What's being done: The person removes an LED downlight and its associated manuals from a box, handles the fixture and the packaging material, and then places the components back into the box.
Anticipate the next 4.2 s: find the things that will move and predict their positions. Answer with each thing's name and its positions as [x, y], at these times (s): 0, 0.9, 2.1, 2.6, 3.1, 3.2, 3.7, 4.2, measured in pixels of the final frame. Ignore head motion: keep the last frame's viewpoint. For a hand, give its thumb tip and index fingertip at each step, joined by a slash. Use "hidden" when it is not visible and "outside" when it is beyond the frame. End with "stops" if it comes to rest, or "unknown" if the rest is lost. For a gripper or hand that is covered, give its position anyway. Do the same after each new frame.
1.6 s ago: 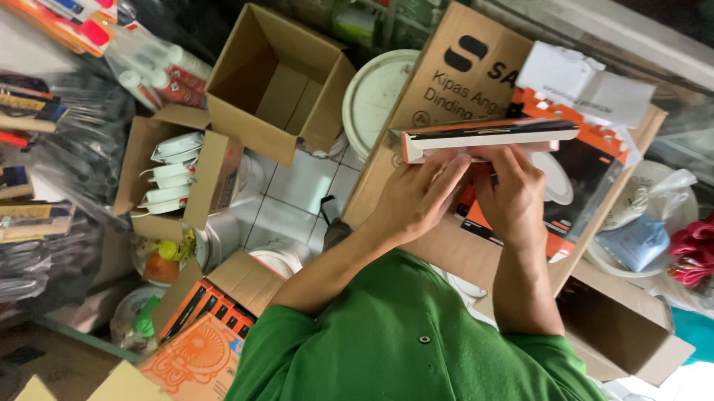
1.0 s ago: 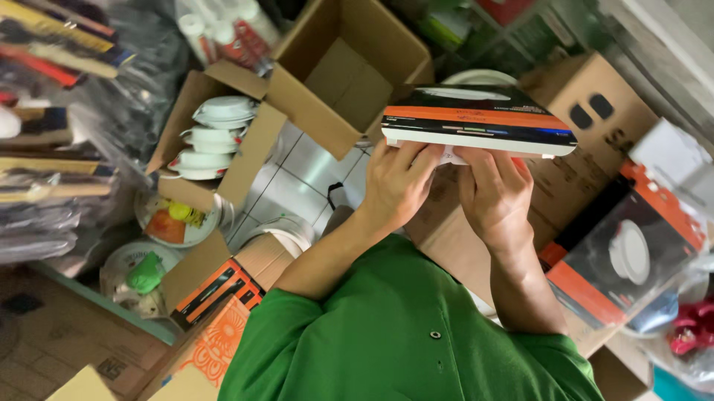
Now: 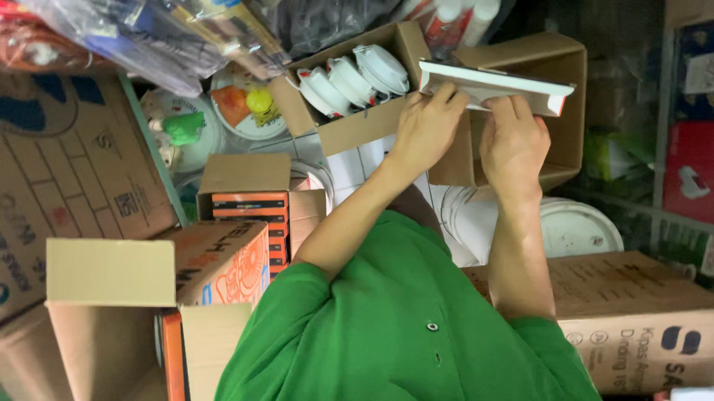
black and orange downlight box: [494, 91] [315, 123] [299, 129] [299, 128] [306, 129] [310, 127] [358, 137] [374, 150]
round white LED downlight: [382, 69] [382, 69] [392, 82] [377, 83] [392, 106] [405, 110] [425, 133] [321, 174]
left hand: [454, 111]/[461, 102] [313, 151]/[310, 140] [298, 154]/[293, 145] [299, 155]/[295, 145] [307, 151]/[303, 141] [311, 150]/[307, 141] [348, 155]/[349, 148] [357, 158]/[365, 147]
right hand: [492, 115]/[487, 105] [402, 120]/[400, 109] [408, 98]/[412, 97] [410, 99]/[413, 99] [457, 115]/[458, 114] [478, 114]/[478, 114] [534, 131]/[543, 129] [416, 144]/[425, 140]

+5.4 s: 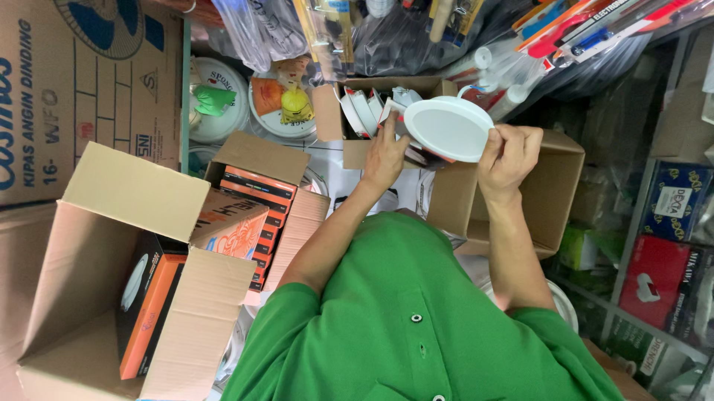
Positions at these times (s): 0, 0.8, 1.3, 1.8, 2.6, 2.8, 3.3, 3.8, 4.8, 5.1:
black and orange downlight box: [415, 149] [414, 152] [411, 148] [407, 130] [407, 133] [410, 132] [413, 136] [408, 139] [403, 139] [409, 142]
round white LED downlight: [448, 129] [430, 129] [408, 128] hidden hidden hidden hidden hidden hidden hidden
left hand: [399, 147]/[404, 142] [400, 143]/[401, 135] [397, 145]/[397, 139] [394, 142]/[395, 137] [388, 139]/[386, 135] [395, 142]/[391, 131] [392, 138]/[389, 129] [370, 125]/[368, 111] [363, 125]/[366, 115] [379, 137]/[375, 110]
right hand: [492, 128]/[498, 128] [462, 133]/[469, 134] [420, 138]/[425, 135] [413, 136]/[414, 135] [425, 149]/[442, 129] [429, 150]/[444, 130] [434, 148]/[446, 133] [447, 143]/[443, 133] [436, 140]/[435, 132] [443, 138]/[442, 131]

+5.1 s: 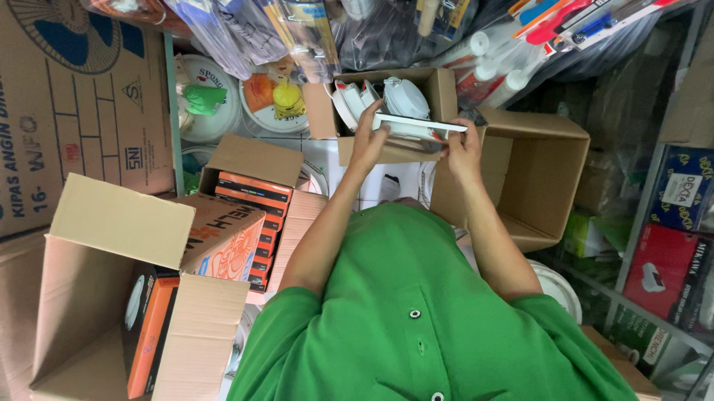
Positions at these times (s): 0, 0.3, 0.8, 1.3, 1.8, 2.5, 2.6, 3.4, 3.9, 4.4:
left hand: [386, 127]/[382, 100] [379, 121]/[384, 104] [379, 118]/[378, 105] [377, 120]/[377, 101] [372, 124]/[369, 99] [379, 127]/[379, 108] [377, 126]/[379, 107] [396, 141]/[363, 96] [395, 134]/[381, 108] [392, 130]/[379, 107]
right hand: [452, 127]/[450, 120] [449, 128]/[448, 121] [445, 133]/[445, 122] [451, 123]/[447, 114] [440, 134]/[438, 119] [438, 138]/[439, 130] [438, 137]/[439, 129] [446, 143]/[449, 132] [436, 143]/[442, 131] [422, 137]/[421, 128]

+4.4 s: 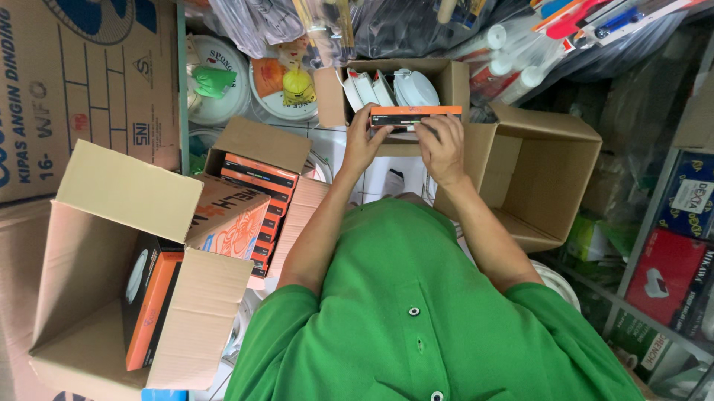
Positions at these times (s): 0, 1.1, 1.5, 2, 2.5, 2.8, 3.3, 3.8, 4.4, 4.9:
black and orange downlight box: [413, 120] [413, 128] [420, 143] [427, 154] [427, 155] [430, 148] [433, 148] [435, 144] [440, 151] [440, 176]
left hand: [390, 128]/[377, 105] [391, 131]/[380, 112] [397, 133]/[386, 115] [404, 138]/[391, 121] [405, 140]/[391, 122] [408, 146]/[387, 122] [411, 148]/[391, 124] [415, 147]/[390, 123] [408, 150]/[391, 126] [380, 201]/[351, 159]
right hand: [419, 134]/[417, 126] [420, 134]/[417, 126] [433, 140]/[438, 134] [444, 142]/[450, 145] [444, 142]/[451, 144] [448, 148]/[458, 142] [449, 148]/[459, 145] [451, 141]/[467, 145] [474, 138]/[507, 114] [493, 190]/[505, 138]

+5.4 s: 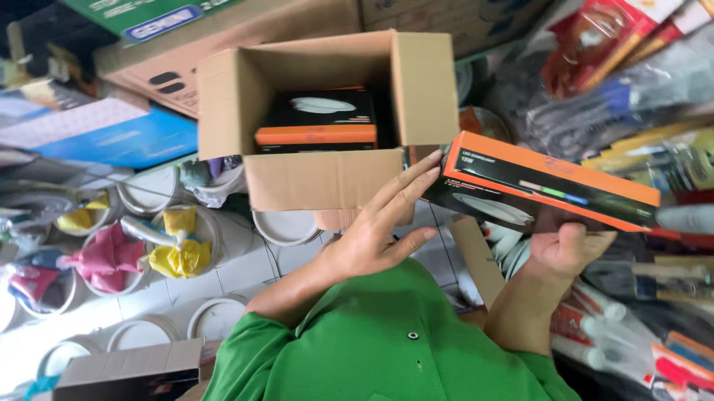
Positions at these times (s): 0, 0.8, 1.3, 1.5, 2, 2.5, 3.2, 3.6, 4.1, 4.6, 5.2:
black and orange downlight box: [544, 189] [306, 83] [310, 93] [311, 92] [293, 53] [313, 51] [310, 99] [312, 112] [312, 111] [314, 114] [244, 84]
black and orange downlight box: [318, 120] [318, 120] [315, 129] [313, 123] [297, 80] [321, 83] [324, 138] [322, 143] [324, 145] [329, 152] [240, 91]
left hand: [434, 235]/[437, 166] [264, 135]/[197, 76] [275, 134]/[245, 88] [290, 147]/[253, 89] [271, 104]/[228, 65] [297, 134]/[249, 65] [295, 169]/[249, 81] [298, 173]/[261, 106] [303, 172]/[263, 99] [312, 187]/[270, 103] [324, 232]/[287, 127]
right hand: [573, 231]/[599, 185] [344, 80]/[347, 35] [356, 115]/[339, 56] [346, 107]/[337, 56] [347, 104]/[346, 91] [357, 107]/[361, 84] [363, 134]/[334, 64] [345, 162]/[326, 83] [340, 168]/[333, 78] [341, 168]/[342, 76] [377, 182]/[384, 96]

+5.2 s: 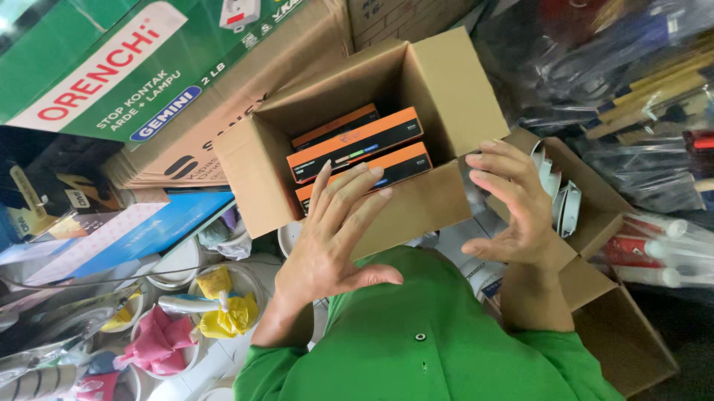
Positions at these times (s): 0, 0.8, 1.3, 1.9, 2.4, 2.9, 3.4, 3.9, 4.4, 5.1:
left hand: [404, 283]/[385, 190] [702, 249]/outside outside outside outside outside outside outside outside outside
right hand: [457, 247]/[475, 171] outside outside outside outside outside unknown

